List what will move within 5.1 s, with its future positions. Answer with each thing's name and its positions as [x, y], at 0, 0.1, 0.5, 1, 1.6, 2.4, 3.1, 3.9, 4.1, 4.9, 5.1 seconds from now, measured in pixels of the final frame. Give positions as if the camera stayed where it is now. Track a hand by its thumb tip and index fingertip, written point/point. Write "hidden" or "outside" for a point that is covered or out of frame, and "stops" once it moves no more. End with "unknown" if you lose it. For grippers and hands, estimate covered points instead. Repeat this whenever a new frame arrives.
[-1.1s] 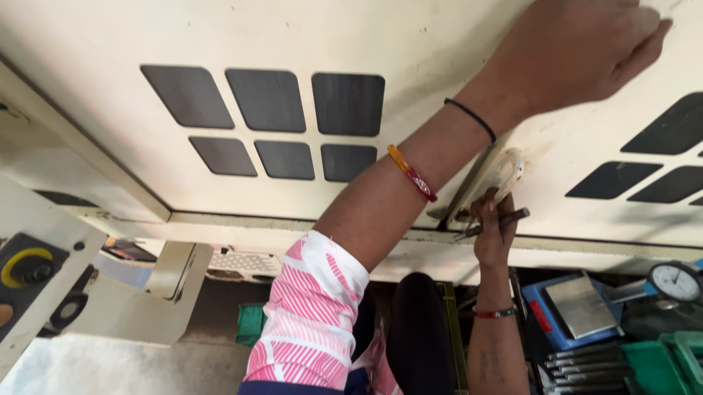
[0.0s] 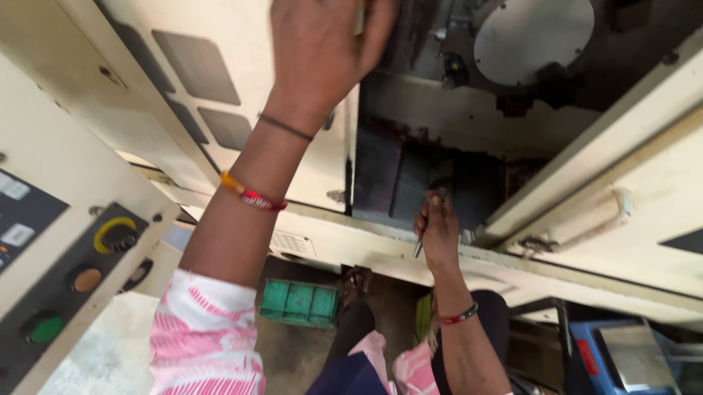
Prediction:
cream sliding machine door with windows: [244, 81] [223, 77] [200, 42] [174, 5] [175, 22] [177, 24] [184, 21] [179, 22] [165, 36] [181, 44] [208, 64]
dark unmachined metal rod: [423, 233] [412, 201] [381, 122] [364, 80] [419, 66] [358, 46] stops
shiny machined metal rod: hidden [357, 46] [357, 46] [357, 46] [379, 61] [365, 70] [349, 87] [350, 97] [350, 110] [187, 323] [156, 347]
right hand: [434, 197]/[424, 197] [415, 169]/[409, 167] [391, 101]/[388, 100] [370, 35]/[384, 56] [400, 41]/[413, 46] [376, 41]/[398, 41] [356, 52]/[375, 40] [355, 57]/[375, 40] [343, 69]/[357, 55] [172, 334]/[140, 295] [134, 357]/[90, 316]

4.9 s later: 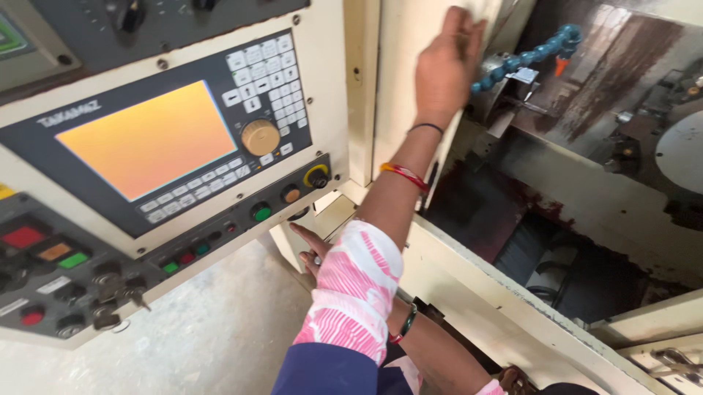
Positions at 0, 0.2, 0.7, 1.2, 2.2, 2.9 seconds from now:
cream sliding machine door with windows: [412, 66] [425, 83] [477, 115] [517, 141] [637, 202] [641, 201]
shiny machined metal rod: [317, 260] [298, 264] [333, 258] outside outside outside
left hand: [482, 25]/[467, 23] [523, 46]/[511, 40] [672, 121]/[669, 97] outside outside outside
right hand: [307, 261]/[301, 225] [284, 262]/[275, 221] [331, 258]/[318, 225] outside outside outside

